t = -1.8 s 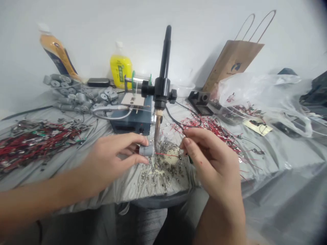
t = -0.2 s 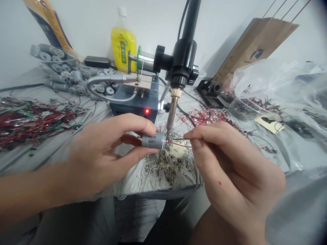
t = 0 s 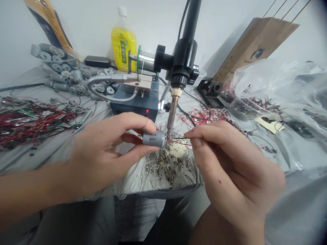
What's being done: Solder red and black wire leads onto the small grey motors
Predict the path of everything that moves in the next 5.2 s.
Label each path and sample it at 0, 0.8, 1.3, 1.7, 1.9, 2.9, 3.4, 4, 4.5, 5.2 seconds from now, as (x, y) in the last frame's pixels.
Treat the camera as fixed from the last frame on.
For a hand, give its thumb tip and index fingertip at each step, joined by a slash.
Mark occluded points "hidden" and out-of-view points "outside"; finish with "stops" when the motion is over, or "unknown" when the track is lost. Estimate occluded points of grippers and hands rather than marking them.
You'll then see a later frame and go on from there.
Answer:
left hand: (156, 142)/(154, 132) (154, 143)/(154, 131) (155, 141)/(155, 130) (155, 142)/(156, 131) (155, 141)/(155, 132) (150, 138)/(155, 132) (150, 138)/(155, 131) (152, 141)/(155, 131) stops
right hand: (195, 143)/(188, 141) (192, 143)/(183, 142) (189, 143)/(182, 142) (190, 143)/(182, 142) (189, 142)/(182, 142) (187, 143)/(181, 144) (188, 142)/(181, 142) (190, 143)/(184, 140) stops

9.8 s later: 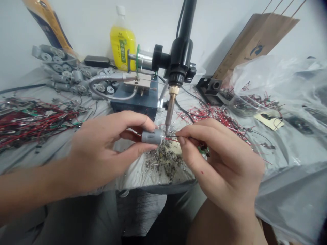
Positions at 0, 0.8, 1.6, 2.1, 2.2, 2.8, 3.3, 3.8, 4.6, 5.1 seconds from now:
small grey motor: (152, 137) (143, 127) (153, 131) (152, 131) (152, 131) (152, 131) (151, 132) (152, 133) (154, 136) (153, 139)
red and black wire lead with green circuit board: (176, 138) (201, 138) (180, 134) (179, 134) (179, 135) (177, 135) (176, 136) (176, 136) (177, 138) (180, 139)
left hand: (149, 140)/(152, 129) (144, 132)/(143, 123) (155, 137)/(153, 126) (153, 135)/(152, 124) (154, 135)/(153, 125) (153, 136)/(152, 127) (153, 137)/(155, 125) (150, 133)/(154, 127) (152, 139)/(153, 129) (152, 140)/(152, 131)
right hand: (182, 140)/(178, 142) (210, 135)/(207, 137) (191, 136)/(184, 136) (189, 136)/(183, 138) (188, 137)/(183, 138) (186, 136)/(179, 138) (186, 137)/(178, 139) (186, 137)/(177, 143) (187, 139)/(179, 142) (188, 139)/(183, 142)

